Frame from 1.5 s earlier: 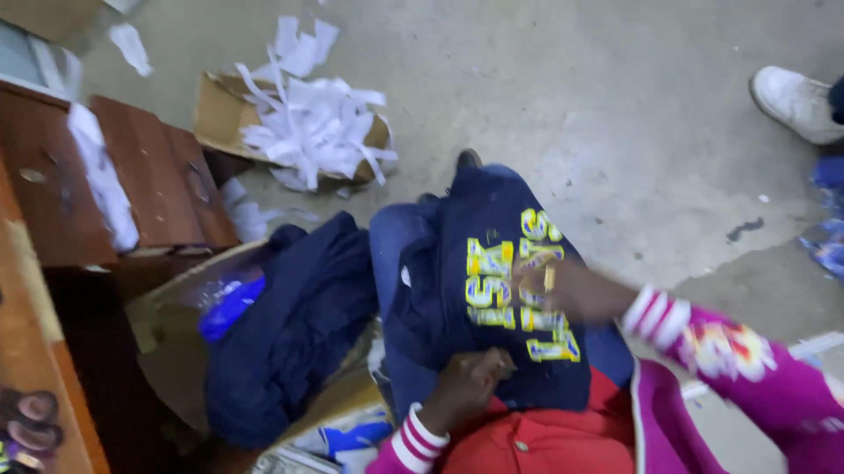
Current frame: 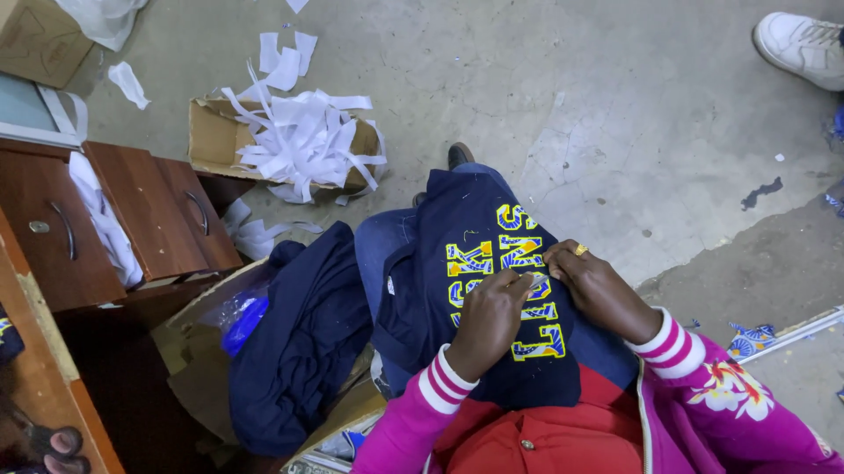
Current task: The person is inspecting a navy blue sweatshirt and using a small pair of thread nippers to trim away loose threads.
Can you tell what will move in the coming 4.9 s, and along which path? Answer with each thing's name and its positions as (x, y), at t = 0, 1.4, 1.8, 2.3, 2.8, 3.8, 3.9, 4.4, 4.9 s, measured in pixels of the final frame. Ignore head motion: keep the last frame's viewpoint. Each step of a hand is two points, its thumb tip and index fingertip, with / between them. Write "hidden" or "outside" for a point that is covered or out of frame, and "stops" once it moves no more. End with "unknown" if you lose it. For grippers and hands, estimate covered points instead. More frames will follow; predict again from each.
navy ISK LIONS sweatshirt: (485, 270) (482, 287) (481, 289) (453, 300) (455, 306) (452, 314) stops
small thread nippers: (531, 280) (516, 309) (517, 313) (474, 340) (474, 346) (483, 364) (478, 352) (477, 356) (469, 361)
left hand: (532, 290)/(534, 278) (504, 325)/(505, 304) (505, 323)/(509, 308) (468, 350)/(464, 332) (444, 358)/(459, 343) (468, 357)/(458, 350) (457, 362)/(464, 349) (457, 366)/(462, 354) (456, 363)/(450, 356)
right hand: (547, 270)/(545, 260) (527, 297)/(526, 286) (530, 302)/(530, 298) (503, 319)/(494, 311) (510, 331)/(492, 304) (504, 361)/(486, 331) (506, 356)/(490, 321) (506, 358)/(489, 326) (503, 367)/(485, 334)

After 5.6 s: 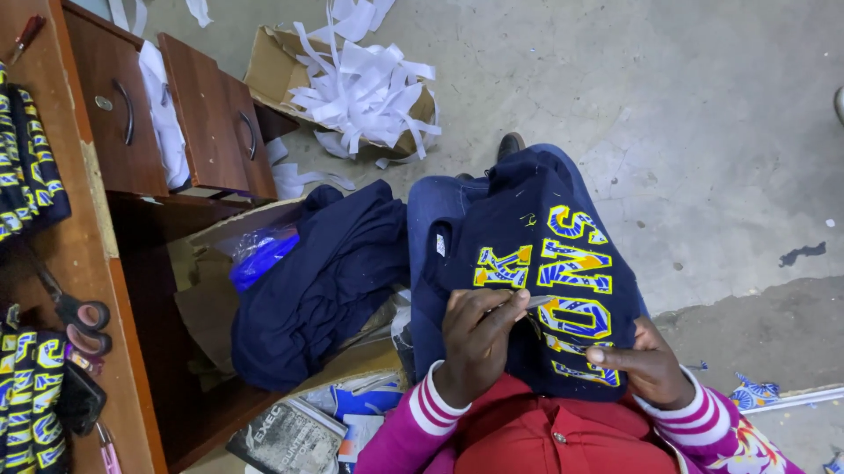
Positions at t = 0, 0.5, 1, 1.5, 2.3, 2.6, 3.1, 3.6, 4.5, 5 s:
navy ISK LIONS sweatshirt: (530, 274) (531, 273) (535, 275) (533, 274) (511, 277) (529, 276) (437, 177) (518, 258) (545, 169) (545, 169)
navy ISK LIONS sweatshirt: (322, 284) (322, 284) (322, 284) (322, 284) (322, 284) (322, 284) (322, 284) (322, 284) (314, 281) (511, 220)
small thread nippers: (538, 302) (542, 306) (547, 307) (550, 312) (424, 174) (428, 238) (276, 229) (359, 303) (376, 289) (388, 280)
left hand: (516, 305)/(524, 295) (521, 309)/(529, 297) (526, 312)/(532, 297) (522, 316)/(536, 302) (432, 212)/(416, 183) (441, 239)/(445, 212) (304, 210)/(295, 208) (368, 307)/(377, 310) (452, 321)/(460, 319) (407, 269)/(388, 247)
right hand: (587, 351)/(570, 301) (587, 358)/(578, 298) (637, 335)/(584, 289) (599, 324)/(576, 305) (563, 355)/(535, 308) (586, 273)/(568, 244) (543, 131)/(587, 133) (600, 275)/(613, 282) (436, 349)/(419, 266) (590, 283)/(574, 249)

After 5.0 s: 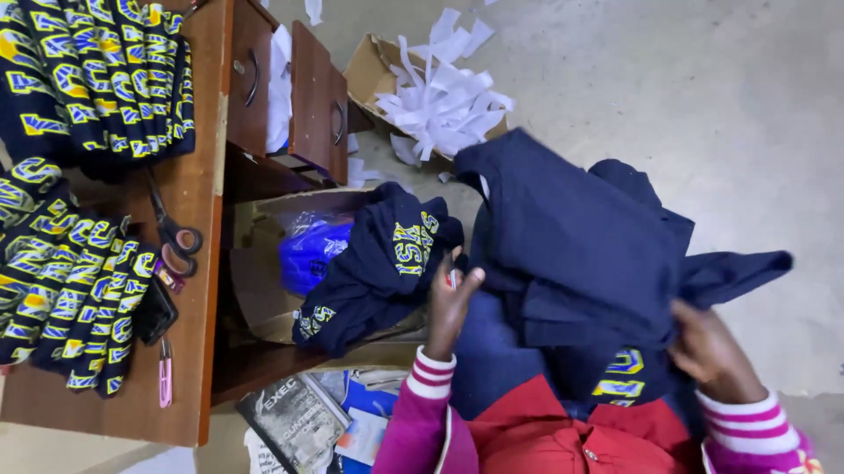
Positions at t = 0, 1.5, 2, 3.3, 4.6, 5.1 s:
navy ISK LIONS sweatshirt: (580, 250) (549, 307) (569, 309) (569, 313) stops
small thread nippers: (454, 278) (622, 406) (588, 350) (560, 355) (584, 325) (568, 341)
left hand: (476, 271)/(459, 249) (637, 432)/(620, 422) (583, 361)/(593, 349) (582, 355)/(590, 346) (568, 334)/(580, 309) (553, 351)/(563, 325)
right hand: (658, 321)/(645, 288) (630, 299)/(618, 307) (681, 293)/(650, 287) (631, 362)/(613, 332) (654, 379)/(613, 324) (662, 351)/(618, 317)

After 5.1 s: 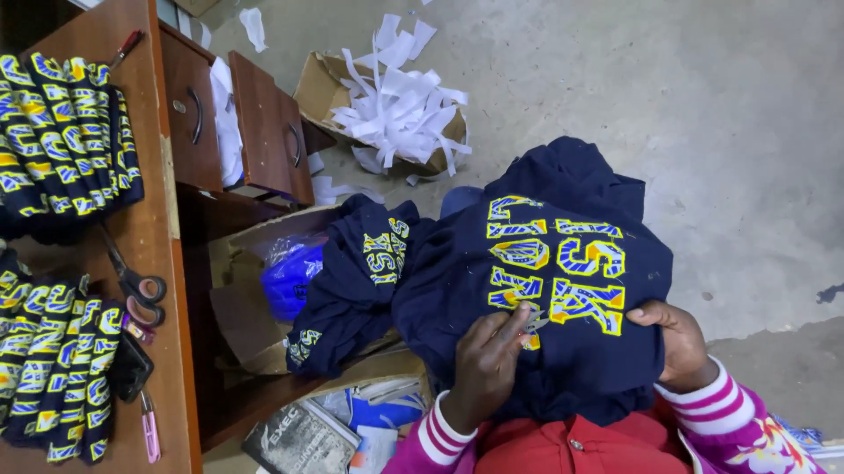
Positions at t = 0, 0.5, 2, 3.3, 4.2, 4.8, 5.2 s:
small thread nippers: (534, 321) (538, 323) (538, 325) (537, 324) (565, 337) stops
left hand: (523, 333)/(525, 306) (530, 337)/(529, 310) (529, 341)/(525, 315) (525, 337)/(525, 309) (548, 350)/(554, 324) stops
right hand: (628, 314)/(584, 289) (630, 320)/(583, 293) (625, 325)/(582, 297) (629, 337)/(579, 296) (616, 339)/(599, 292) stops

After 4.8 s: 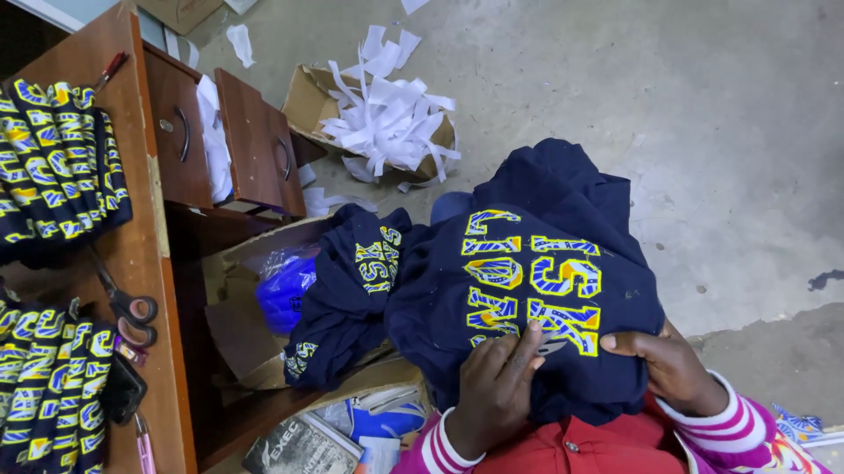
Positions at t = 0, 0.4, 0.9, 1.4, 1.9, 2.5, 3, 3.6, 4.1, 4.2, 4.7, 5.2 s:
small thread nippers: (550, 346) (551, 345) (554, 349) (557, 344) (556, 340) (579, 337) (573, 341) (581, 352) (547, 341) (552, 340) stops
left hand: (536, 358)/(536, 328) (532, 357)/(542, 330) (541, 362)/(541, 326) (546, 358)/(541, 324) (537, 354)/(543, 326) (563, 351)/(565, 315) (557, 355)/(561, 320) (569, 358)/(568, 322) (539, 354)/(531, 334) (543, 352)/(535, 332) (549, 351)/(542, 332) (545, 352)/(542, 332)
right hand: (602, 340)/(584, 291) (603, 343)/(584, 297) (595, 348)/(588, 290) (597, 351)/(587, 292) (597, 353)/(585, 292) (588, 350)/(584, 293) (589, 355)/(592, 303) (624, 331)/(591, 293) (588, 343)/(586, 284) (587, 338)/(586, 277) (585, 348)/(594, 279) (584, 348)/(592, 288)

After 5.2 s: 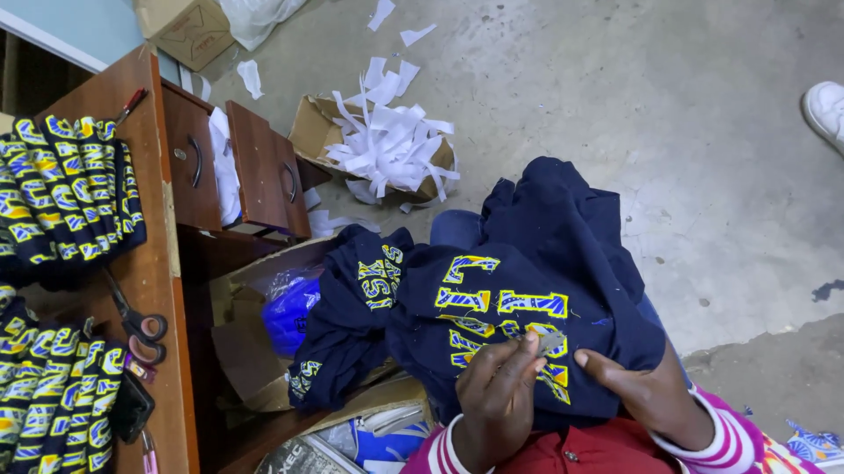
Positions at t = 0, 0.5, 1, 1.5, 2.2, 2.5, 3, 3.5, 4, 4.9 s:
small thread nippers: (549, 342) (542, 339) (544, 337) (545, 338) (552, 342) (549, 340) (551, 341) (547, 342) (523, 346) (530, 343)
left hand: (538, 355)/(532, 335) (530, 353)/(525, 333) (531, 351)/(527, 329) (535, 352)/(530, 330) (537, 356)/(536, 335) (534, 354)/(534, 332) (536, 356)/(535, 335) (530, 353)/(525, 330) (513, 359)/(507, 337) (512, 354)/(515, 338)
right hand: (575, 352)/(583, 294) (581, 354)/(584, 295) (584, 354)/(587, 303) (585, 354)/(587, 301) (578, 358)/(581, 322) (580, 357)/(585, 315) (580, 359)/(583, 327) (582, 362)/(584, 310) (601, 363)/(549, 307) (606, 359)/(557, 303)

